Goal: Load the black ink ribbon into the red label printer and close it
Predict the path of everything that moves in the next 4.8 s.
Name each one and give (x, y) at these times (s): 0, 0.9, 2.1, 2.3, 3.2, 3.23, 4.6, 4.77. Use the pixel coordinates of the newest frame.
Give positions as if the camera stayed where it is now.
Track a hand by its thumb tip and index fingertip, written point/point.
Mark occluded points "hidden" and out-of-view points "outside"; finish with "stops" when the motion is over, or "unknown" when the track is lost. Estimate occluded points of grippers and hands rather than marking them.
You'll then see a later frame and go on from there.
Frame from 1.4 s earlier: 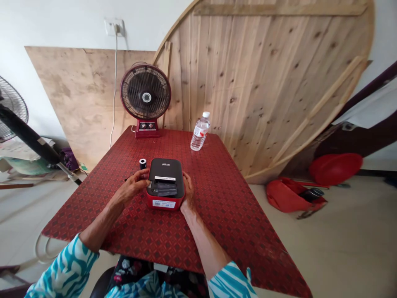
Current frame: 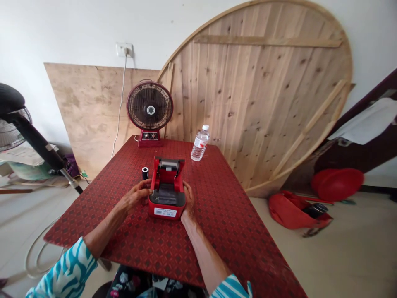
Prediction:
black ink ribbon roll: (167, 188) (165, 180) (166, 183) (165, 179) (133, 179) stops
black ink ribbon roll: (145, 174) (145, 174) (145, 174) (145, 174) (145, 174) (145, 174) (164, 182) (165, 184)
left hand: (153, 191)/(155, 181) (164, 177)/(169, 180) (168, 189)/(173, 187) (163, 182)/(170, 176) (141, 173)/(143, 169) (142, 173)/(144, 170) (166, 186)/(170, 185) (168, 181)/(171, 180)

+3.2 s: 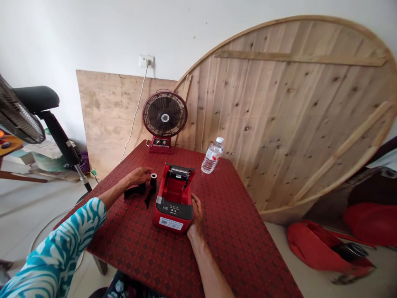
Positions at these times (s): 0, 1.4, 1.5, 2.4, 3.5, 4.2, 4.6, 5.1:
black ink ribbon roll: (153, 180) (171, 191) (172, 193) (175, 197) hidden hidden hidden (174, 193)
left hand: (150, 178)/(152, 176) (173, 195)/(177, 195) (175, 191)/(179, 190) (172, 215)/(175, 217) (161, 189)/(162, 181) (159, 194)/(160, 187) (160, 194)/(160, 185) (161, 195)/(161, 183)

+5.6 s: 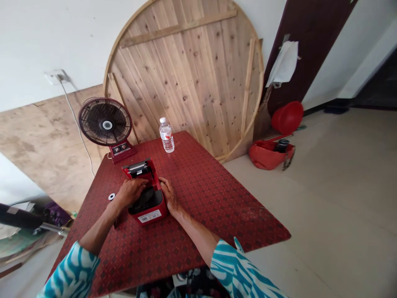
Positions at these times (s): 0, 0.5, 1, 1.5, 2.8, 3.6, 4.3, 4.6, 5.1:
black ink ribbon roll: (113, 199) (113, 199) (113, 199) (113, 199) (145, 190) (146, 194) hidden hidden hidden
black ink ribbon roll: (145, 190) (145, 186) (117, 186) (123, 189) stops
left hand: (144, 185)/(149, 185) (145, 190)/(151, 184) (118, 185)/(115, 181) (116, 189)/(115, 184) (146, 192)/(152, 188) (141, 200)/(146, 201) (144, 215)/(149, 209) (129, 196)/(130, 190) (133, 194)/(131, 186)
right hand: (161, 183)/(157, 178) (162, 183)/(157, 179) (162, 184)/(159, 179) (162, 184)/(159, 180) (162, 184)/(158, 180) (162, 184)/(158, 181) (158, 173)/(156, 177) (158, 182)/(157, 175) (159, 183)/(159, 176)

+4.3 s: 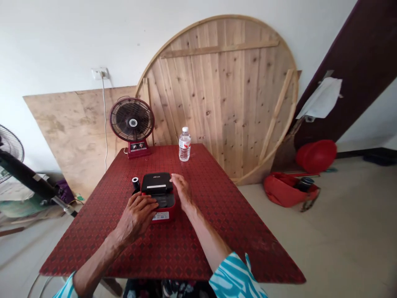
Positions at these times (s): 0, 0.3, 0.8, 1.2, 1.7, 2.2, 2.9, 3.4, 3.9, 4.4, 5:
black ink ribbon roll: hidden hidden hidden hidden (158, 194) (158, 194) (158, 190) (122, 191) (122, 196) stops
black ink ribbon roll: (136, 184) (136, 184) (136, 184) (136, 184) (136, 184) (136, 184) (136, 184) (136, 184) (136, 186) (126, 177) (156, 184)
left hand: (154, 212)/(159, 207) (143, 190)/(144, 185) (147, 189)/(144, 182) (144, 198)/(143, 190) (144, 198)/(144, 189) unknown
right hand: (173, 176)/(169, 180) (171, 184)/(171, 178) (172, 186)/(172, 179) stops

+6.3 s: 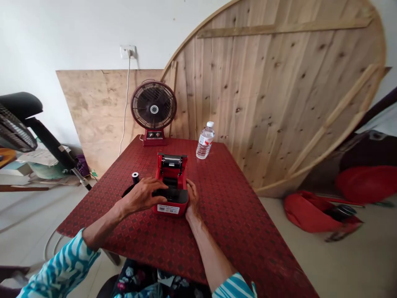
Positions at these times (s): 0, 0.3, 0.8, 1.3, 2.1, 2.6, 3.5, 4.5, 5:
left hand: (165, 197)/(168, 188) (168, 191)/(168, 191) (166, 202)/(170, 201) (165, 207)/(170, 202) (168, 202)/(165, 185) (170, 207)/(164, 186) (130, 175)/(134, 171) (155, 186)/(156, 178) (155, 188)/(157, 176)
right hand: (188, 184)/(185, 180) (188, 184)/(184, 180) (187, 184)/(184, 180) (190, 162)/(186, 159) (186, 180)/(187, 175) (185, 180)/(187, 174) (189, 183)/(185, 179) stops

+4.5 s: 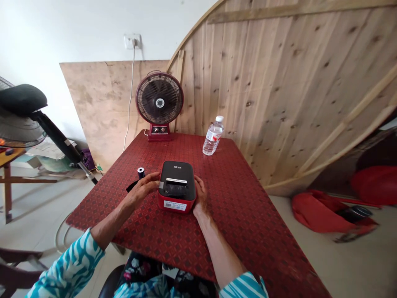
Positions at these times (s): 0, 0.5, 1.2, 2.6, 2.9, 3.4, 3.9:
black ink ribbon roll: hidden hidden hidden (174, 179) (174, 178) (176, 175) (154, 160)
left hand: (161, 182)/(162, 174) (161, 184)/(162, 172) (161, 184)/(163, 170) (179, 182)/(181, 180) (174, 183)/(179, 179) (172, 179)/(181, 172) (151, 161)/(152, 154)

